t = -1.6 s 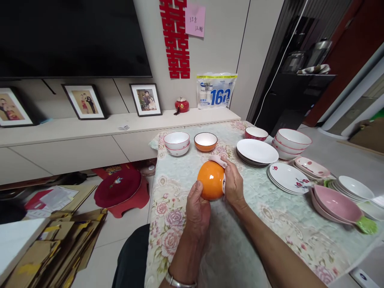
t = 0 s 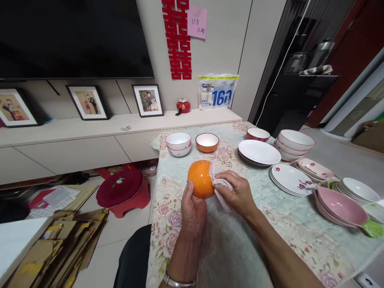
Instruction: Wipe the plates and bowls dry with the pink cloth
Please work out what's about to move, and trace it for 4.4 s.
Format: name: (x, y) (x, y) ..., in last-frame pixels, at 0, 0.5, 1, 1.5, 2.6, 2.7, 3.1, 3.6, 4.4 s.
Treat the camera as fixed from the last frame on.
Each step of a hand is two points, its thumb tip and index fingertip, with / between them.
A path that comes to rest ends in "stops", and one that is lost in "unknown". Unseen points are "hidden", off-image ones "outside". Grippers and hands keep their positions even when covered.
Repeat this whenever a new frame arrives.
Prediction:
orange bowl with white interior: (201, 178) (210, 188) (223, 196) (216, 186) (213, 183) (214, 183) (208, 177) (212, 181) (216, 183)
pink cloth: (220, 184) (215, 180) (234, 181) (227, 181) (226, 181) (226, 179) (223, 206) (220, 207) (218, 180)
left hand: (192, 179)/(195, 173) (214, 185)/(213, 194) (217, 186)/(214, 196) (210, 183)/(206, 175) (212, 183)/(202, 169) (212, 183)/(201, 169) (208, 180)/(195, 167) (205, 180)/(199, 168) (215, 183)/(207, 169)
right hand: (216, 183)/(214, 178) (217, 185)/(210, 172) (231, 170)/(225, 173) (225, 176)/(222, 176) (238, 166)/(229, 162) (238, 166)/(229, 162) (216, 197)/(209, 184) (219, 207)/(209, 204) (219, 187)/(217, 188)

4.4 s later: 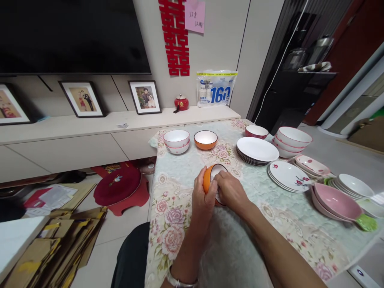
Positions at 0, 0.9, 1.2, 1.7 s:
orange bowl with white interior: (215, 181) (212, 177) (209, 176) (209, 172)
pink cloth: (217, 178) (215, 193) (209, 198) (215, 190)
left hand: (213, 181)/(206, 167) (207, 176)/(196, 168) (200, 175)/(192, 166) (210, 179)/(196, 166)
right hand: (218, 184)/(216, 185) (212, 198)/(204, 195) (210, 201)/(196, 194) (208, 191)/(208, 193)

